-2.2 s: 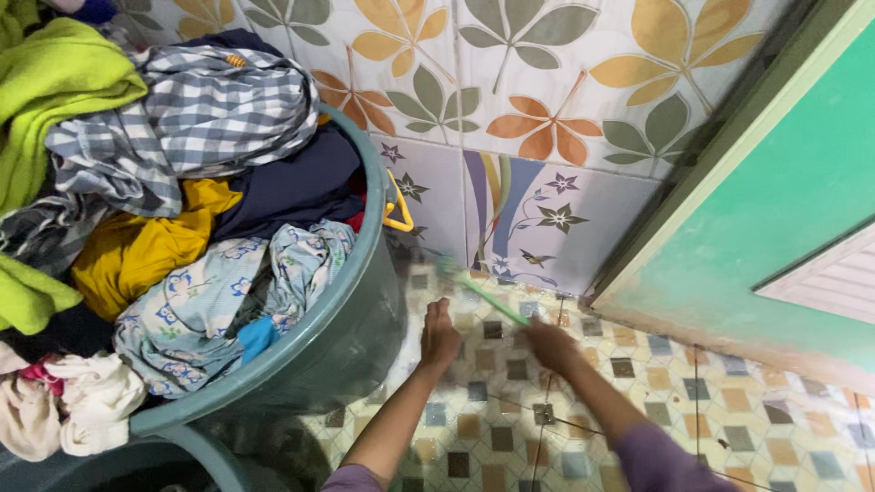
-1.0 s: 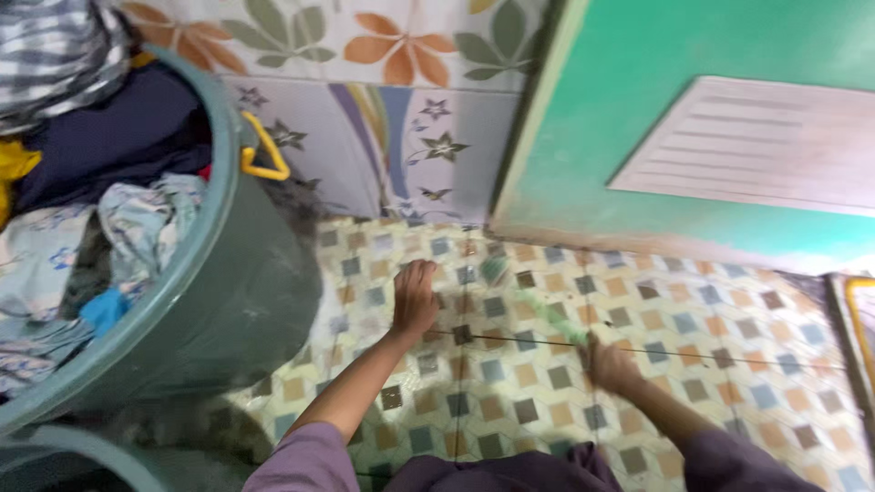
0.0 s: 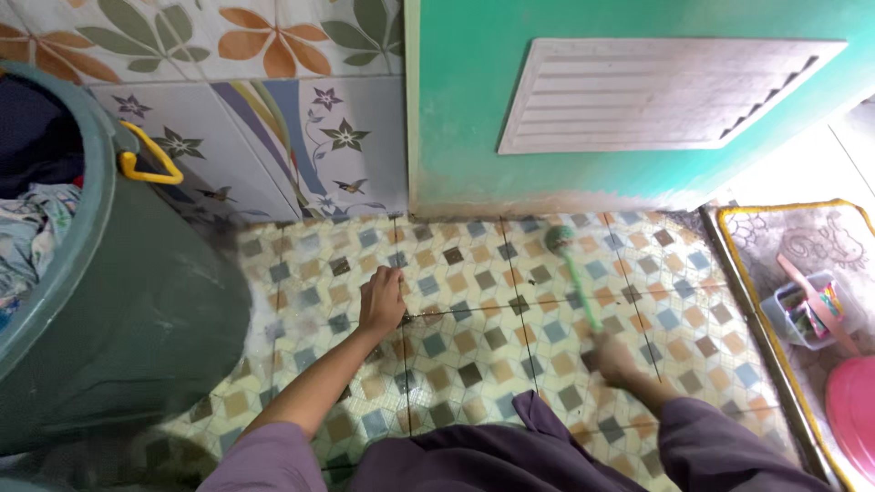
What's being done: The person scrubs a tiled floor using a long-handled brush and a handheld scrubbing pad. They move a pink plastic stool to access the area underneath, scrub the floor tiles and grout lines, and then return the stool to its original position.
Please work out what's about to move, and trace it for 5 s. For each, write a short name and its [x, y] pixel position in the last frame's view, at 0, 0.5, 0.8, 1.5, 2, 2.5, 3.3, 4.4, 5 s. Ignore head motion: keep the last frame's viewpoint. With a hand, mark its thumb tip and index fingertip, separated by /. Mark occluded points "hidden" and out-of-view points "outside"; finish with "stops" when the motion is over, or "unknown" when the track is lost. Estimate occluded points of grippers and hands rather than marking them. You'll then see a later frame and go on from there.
green long-handled scrub brush: [580, 290] [542, 338] [602, 300] [683, 334] [568, 371] [532, 363] [478, 351] [575, 287] [487, 293]
left hand: [393, 291]/[399, 278] [412, 304]/[417, 288] [412, 305]/[416, 289] [424, 310]/[429, 292] [439, 304]/[443, 289] [427, 297]/[432, 281] [407, 286]/[407, 276] [387, 287]/[388, 274] [391, 287]/[385, 277]
right hand: [580, 339]/[585, 333] [584, 371]/[586, 364] [597, 366]/[600, 359] [651, 367]/[654, 374] [604, 426]/[602, 415] [566, 409]/[573, 412] [524, 385]/[523, 381] [579, 345]/[582, 344] [527, 346]/[526, 346]

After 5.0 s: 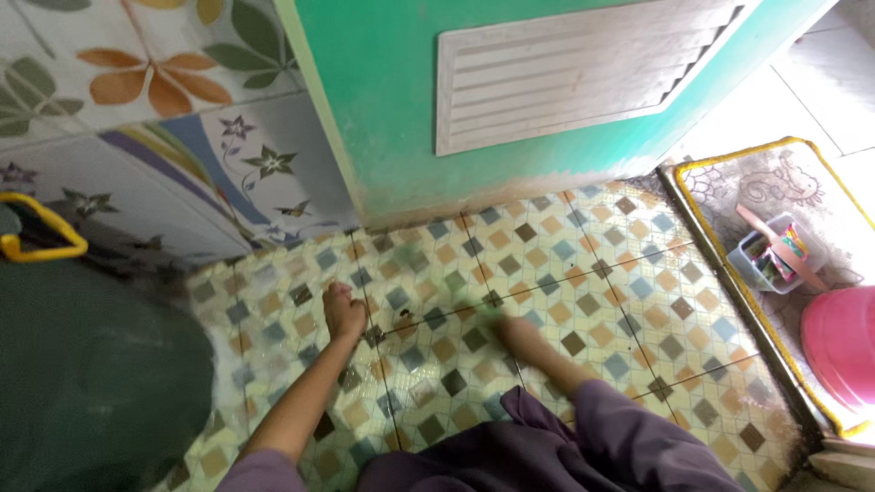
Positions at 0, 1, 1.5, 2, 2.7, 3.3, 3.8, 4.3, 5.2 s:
green long-handled scrub brush: [458, 290] [653, 233] [560, 253] [561, 259] [561, 287] [691, 290] [540, 314] [495, 318] [469, 341]
left hand: [357, 302]/[349, 292] [380, 304]/[377, 291] [400, 296]/[398, 283] [385, 299]/[382, 287] [397, 293]/[393, 279] [403, 293]/[402, 279] [406, 297]/[405, 283] [396, 295]/[395, 282] [405, 293]/[403, 279]
right hand: [505, 336]/[505, 336] [613, 280]/[624, 276] [575, 293]/[570, 283] [567, 311]/[576, 296] [569, 340]/[573, 329] [654, 320]/[646, 332] [576, 352]/[577, 344] [529, 351]/[533, 361] [507, 371]/[514, 379]

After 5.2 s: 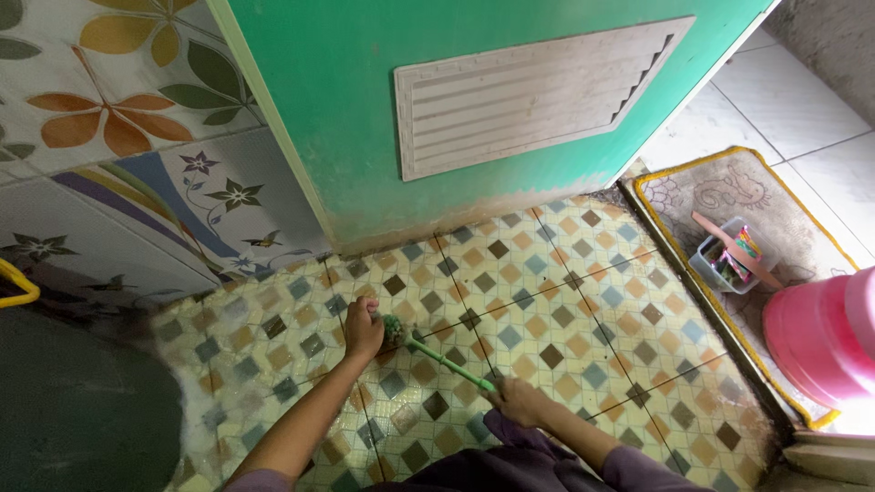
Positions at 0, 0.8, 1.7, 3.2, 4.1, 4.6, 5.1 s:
green long-handled scrub brush: [446, 362] [638, 316] [575, 340] [660, 342] [640, 340] [660, 315] [546, 339]
left hand: [379, 318]/[375, 304] [416, 313]/[422, 300] [442, 314]/[447, 302] [443, 312]/[450, 303] stops
right hand: [484, 390]/[492, 397] [612, 374]/[620, 372] [580, 390]/[579, 392] [646, 373]/[641, 396] [629, 379]/[623, 394] [650, 358]/[657, 362] [574, 379]/[577, 375]

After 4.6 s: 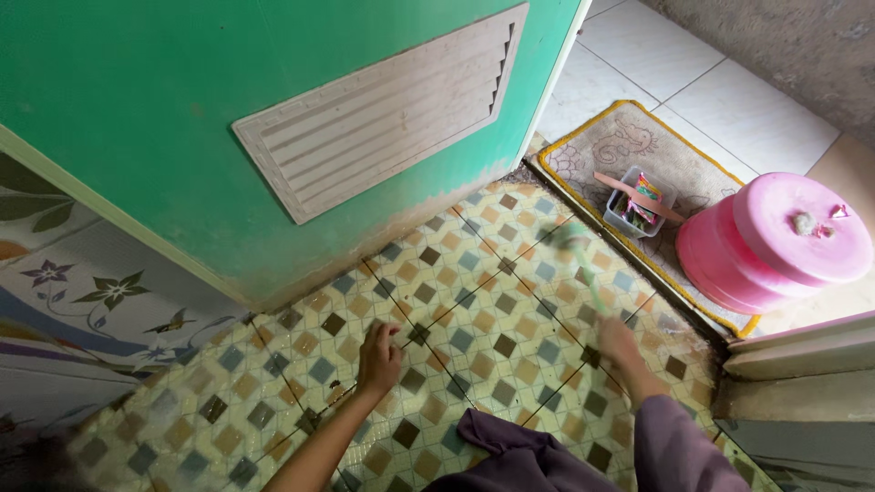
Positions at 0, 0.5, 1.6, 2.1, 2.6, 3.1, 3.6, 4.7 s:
green long-handled scrub brush: [589, 277] [494, 334] [608, 329] [552, 299] [574, 344] [598, 373] [594, 323] [638, 365]
left hand: [391, 344]/[394, 330] [394, 344]/[398, 331] [417, 345]/[422, 330] stops
right hand: [592, 320]/[599, 322] [529, 365]/[533, 359] [614, 373]/[611, 387] [573, 339]/[582, 354] [593, 385]/[604, 397] [617, 417]/[620, 429] [606, 379]/[608, 384] [654, 410]/[655, 429]

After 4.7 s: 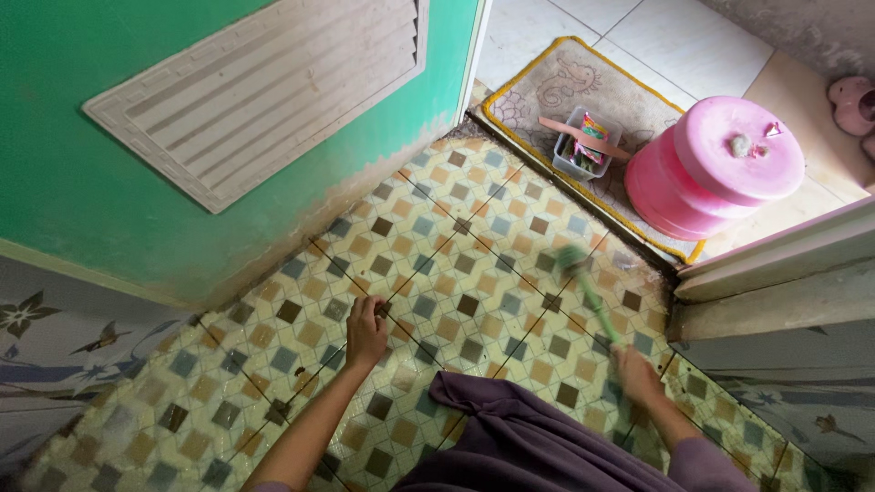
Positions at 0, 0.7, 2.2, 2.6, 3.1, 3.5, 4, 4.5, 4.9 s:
green long-handled scrub brush: [595, 303] [609, 284] [647, 307] [576, 346] [571, 360] [641, 343] [628, 350] [574, 368] [623, 364]
left hand: [377, 315]/[381, 303] [376, 314]/[379, 302] [386, 318]/[389, 304] [395, 315]/[400, 302] [391, 318]/[395, 304] [392, 319]/[397, 306] [476, 316]/[489, 301] [522, 356]/[534, 341] [527, 356]/[537, 339]
right hand: [612, 343]/[615, 360] [612, 327]/[611, 345] [643, 350]/[633, 369] [609, 382]/[604, 400] [606, 401]/[605, 419] [642, 388]/[631, 409] [642, 395]/[638, 418] [601, 420]/[600, 422] [618, 403]/[607, 419]

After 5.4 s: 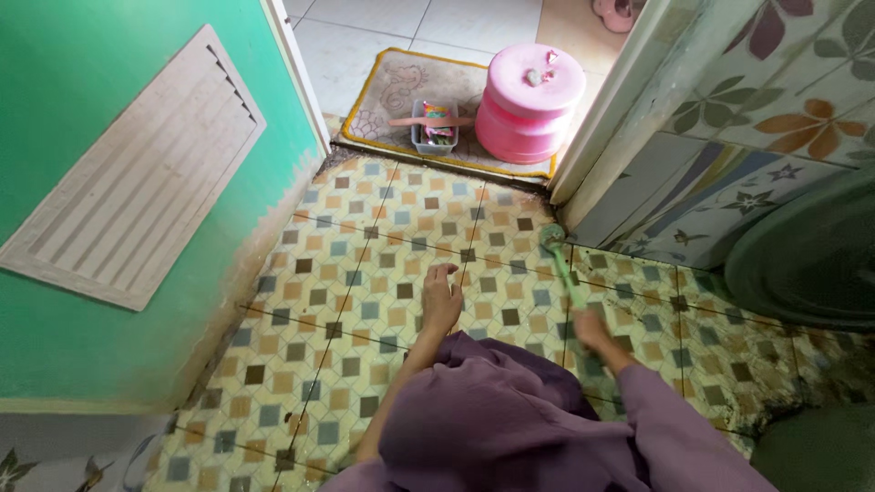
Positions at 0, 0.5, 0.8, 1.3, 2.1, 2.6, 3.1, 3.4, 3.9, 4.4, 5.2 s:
green long-handled scrub brush: [566, 276] [568, 267] [501, 282] [542, 219] [539, 230] [533, 223] [552, 230] [475, 263] [492, 241] [458, 246] [458, 246]
flat salmon-pink plastic stick: [432, 122] [432, 122] [432, 122] [432, 122] [432, 122] [432, 122] [432, 122] [432, 122] [432, 122] [432, 122] [462, 89]
left hand: [453, 284]/[453, 267] [452, 273]/[452, 258] [450, 262]/[449, 248] [440, 266]/[438, 254] [443, 271]/[443, 261] [436, 270]/[435, 260] [433, 271]/[432, 261] [435, 270]/[434, 260] [410, 272]/[405, 259] [383, 244]/[368, 233] [376, 232]/[359, 225]
right hand: [568, 311]/[567, 317] [577, 302]/[577, 311] [535, 302]/[540, 311] [555, 247]/[560, 270] [550, 257]/[559, 274] [544, 255]/[544, 270] [554, 255]/[550, 275] [504, 286]/[506, 300] [502, 268]/[507, 280] [447, 153]/[446, 150] [447, 111]/[433, 115]

